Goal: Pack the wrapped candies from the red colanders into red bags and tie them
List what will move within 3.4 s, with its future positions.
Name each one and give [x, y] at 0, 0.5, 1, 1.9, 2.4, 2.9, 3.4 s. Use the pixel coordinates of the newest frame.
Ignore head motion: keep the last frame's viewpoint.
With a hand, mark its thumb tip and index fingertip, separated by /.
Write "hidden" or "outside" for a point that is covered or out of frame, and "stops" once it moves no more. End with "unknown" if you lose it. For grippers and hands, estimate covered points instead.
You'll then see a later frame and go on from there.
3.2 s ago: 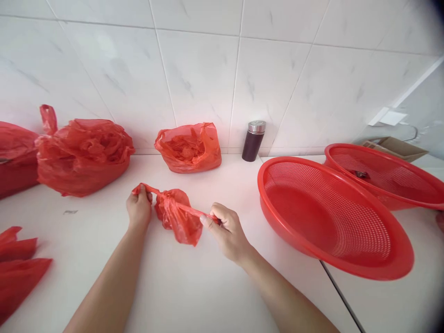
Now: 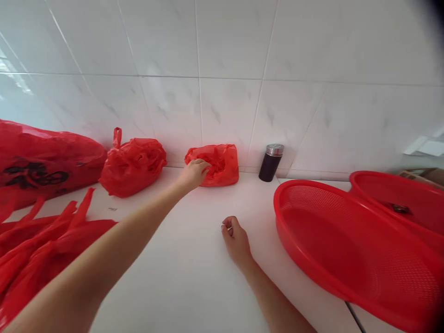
small open red bag stuffed with spare bags: [215, 165] [206, 179] [197, 183] [194, 187] [192, 168] stops
empty red plastic bag: hidden hidden hidden [232, 179] [273, 187] [258, 213] [234, 218]
left hand: [209, 171]/[210, 167] [219, 186]/[217, 181] [204, 167]/[198, 168] [201, 197]/[208, 180] [206, 170]/[211, 157] [207, 195]/[206, 189] unknown
right hand: [224, 227]/[223, 228] [228, 217]/[234, 203] [215, 189]/[217, 188] [248, 169]/[244, 170] [311, 163]/[294, 160] [312, 202]/[299, 195] [305, 233]/[279, 229]

